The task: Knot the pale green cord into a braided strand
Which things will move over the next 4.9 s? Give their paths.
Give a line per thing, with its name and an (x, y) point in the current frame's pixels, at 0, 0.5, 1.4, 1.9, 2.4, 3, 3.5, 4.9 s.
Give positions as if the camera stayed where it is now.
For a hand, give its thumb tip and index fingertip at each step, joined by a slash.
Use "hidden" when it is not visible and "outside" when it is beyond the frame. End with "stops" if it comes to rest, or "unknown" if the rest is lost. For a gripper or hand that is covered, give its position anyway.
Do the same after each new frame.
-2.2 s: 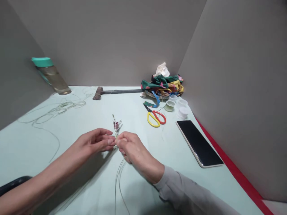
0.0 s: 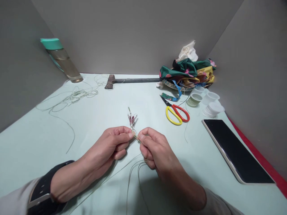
left hand: (141, 136)/(131, 139) (141, 134)/(128, 141) (138, 135)/(131, 140) (134, 129)/(134, 133) (134, 129)/(134, 128) (136, 127)/(129, 141) (137, 136)/(132, 142) (130, 138)/(127, 143)
right hand: (138, 135)/(141, 143) (136, 134)/(138, 142) (136, 143)/(132, 144) (137, 167)/(130, 168) outside/(182, 205) (132, 139)/(131, 135) (138, 136)/(135, 131) (126, 133)/(132, 145)

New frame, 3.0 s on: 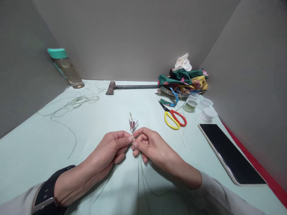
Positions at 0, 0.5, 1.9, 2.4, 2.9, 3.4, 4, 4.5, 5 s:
left hand: (137, 131)/(130, 145) (139, 139)/(133, 146) (131, 142)/(128, 147) (112, 188)/(117, 194) (97, 146)/(98, 142) (139, 140)/(130, 145) (138, 136)/(130, 146) (137, 135)/(132, 144) (137, 136)/(132, 144)
right hand: (133, 143)/(132, 140) (139, 140)/(136, 136) (128, 137)/(134, 149) (126, 139)/(128, 143) (127, 140)/(132, 149) (132, 143)/(133, 149) (133, 143)/(135, 149) (135, 142)/(139, 149) (135, 146)/(138, 149)

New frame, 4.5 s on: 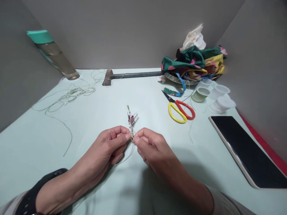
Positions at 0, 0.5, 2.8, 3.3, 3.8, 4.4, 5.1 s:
left hand: (135, 132)/(130, 143) (135, 133)/(131, 142) (131, 129)/(131, 134) (135, 131)/(123, 144) (134, 129)/(126, 145) (135, 133)/(127, 146) (134, 136)/(129, 144)

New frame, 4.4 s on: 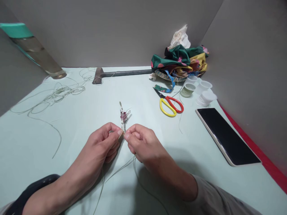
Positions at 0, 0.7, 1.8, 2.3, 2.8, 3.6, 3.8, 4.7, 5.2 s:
left hand: (128, 128)/(120, 141) (127, 130)/(122, 139) (120, 149)/(131, 149) unknown
right hand: (124, 136)/(126, 140) (128, 145)/(126, 142) (126, 136)/(127, 145) (116, 134)/(121, 139) (117, 133)/(125, 144) (126, 140)/(129, 145) (127, 139)/(133, 147) (133, 138)/(136, 145) (134, 138)/(136, 142)

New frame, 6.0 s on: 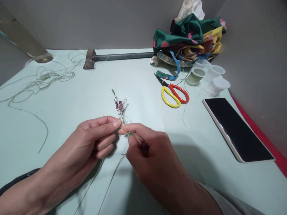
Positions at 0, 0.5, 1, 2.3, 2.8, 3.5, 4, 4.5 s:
left hand: (128, 124)/(114, 136) (131, 129)/(115, 138) (128, 125)/(112, 138) (123, 122)/(118, 140) (126, 123)/(121, 134) (127, 126)/(118, 137) (127, 126)/(118, 134) (120, 127)/(114, 138)
right hand: (130, 146)/(112, 130) (139, 172)/(124, 166) (185, 186)/(170, 171) (124, 128)/(129, 140) (122, 128)/(128, 138) (127, 127)/(128, 135) (122, 127)/(128, 134) (117, 131)/(122, 140)

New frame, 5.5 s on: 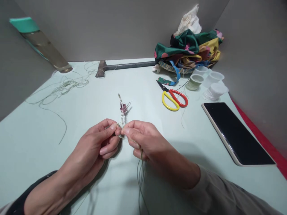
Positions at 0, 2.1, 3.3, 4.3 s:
left hand: (120, 126)/(115, 136) (99, 142)/(102, 136) (130, 122)/(124, 131) (129, 122)/(124, 131)
right hand: (120, 128)/(124, 135) (117, 127)/(121, 135) (130, 133)/(135, 142) (129, 135)/(124, 134)

